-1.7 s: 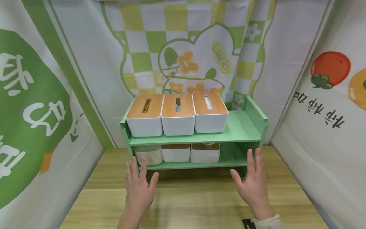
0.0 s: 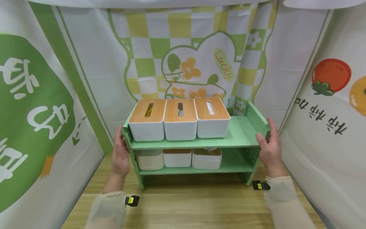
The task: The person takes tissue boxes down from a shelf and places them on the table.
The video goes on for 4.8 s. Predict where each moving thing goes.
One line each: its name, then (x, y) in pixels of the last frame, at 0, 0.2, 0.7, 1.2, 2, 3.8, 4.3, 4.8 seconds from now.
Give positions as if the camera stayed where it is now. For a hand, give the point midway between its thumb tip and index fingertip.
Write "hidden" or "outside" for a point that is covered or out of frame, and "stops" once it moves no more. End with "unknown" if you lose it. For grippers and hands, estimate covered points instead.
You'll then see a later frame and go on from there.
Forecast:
left hand: (117, 132) (118, 129) (119, 124) (123, 123) stops
right hand: (257, 124) (258, 122) (260, 118) stops

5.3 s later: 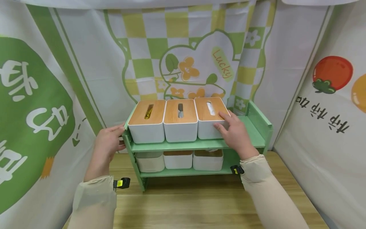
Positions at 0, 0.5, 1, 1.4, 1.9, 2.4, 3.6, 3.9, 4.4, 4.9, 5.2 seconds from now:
white tissue box with wooden lid and white tissues: (213, 118) (215, 120) (217, 122) (218, 123) (220, 124) (222, 126) (224, 131) stops
right hand: (211, 117) (213, 121) (214, 123) (215, 125) (217, 128) (220, 130) (221, 137) (225, 136) (243, 134) (239, 132) (237, 133)

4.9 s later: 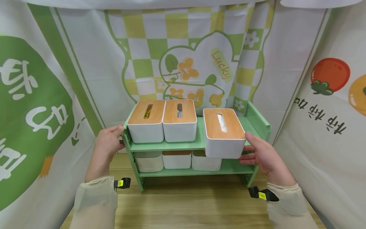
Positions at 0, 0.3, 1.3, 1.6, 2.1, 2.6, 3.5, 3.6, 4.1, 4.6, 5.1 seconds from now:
white tissue box with wooden lid and white tissues: (224, 132) (224, 132) (227, 135) (226, 135) (222, 140) (218, 152) (195, 190) (194, 193) (190, 203) (189, 206) (189, 206)
right hand: (238, 132) (235, 133) (236, 134) (234, 136) (231, 139) (227, 150) (205, 183) (204, 187) (200, 199) (199, 205) (198, 206)

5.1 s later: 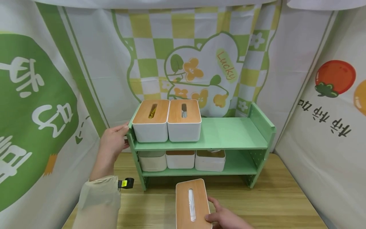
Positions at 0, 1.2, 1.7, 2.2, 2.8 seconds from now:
white tissue box with wooden lid and white tissues: (192, 206) (196, 205) (208, 204) (219, 204) (226, 204)
right hand: (201, 206) (181, 217) (191, 215) (203, 219) (209, 215)

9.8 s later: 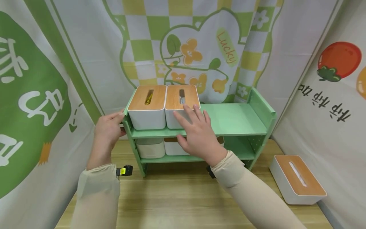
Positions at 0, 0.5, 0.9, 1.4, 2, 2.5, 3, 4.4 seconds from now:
white tissue box with wooden lid and grey tissue pack: (182, 107) (185, 109) (188, 111) (190, 114) (191, 117) (191, 120) (192, 121) (193, 122)
right hand: (173, 123) (170, 120) (170, 123) (172, 126) (174, 130) (173, 133) (180, 131) (205, 123)

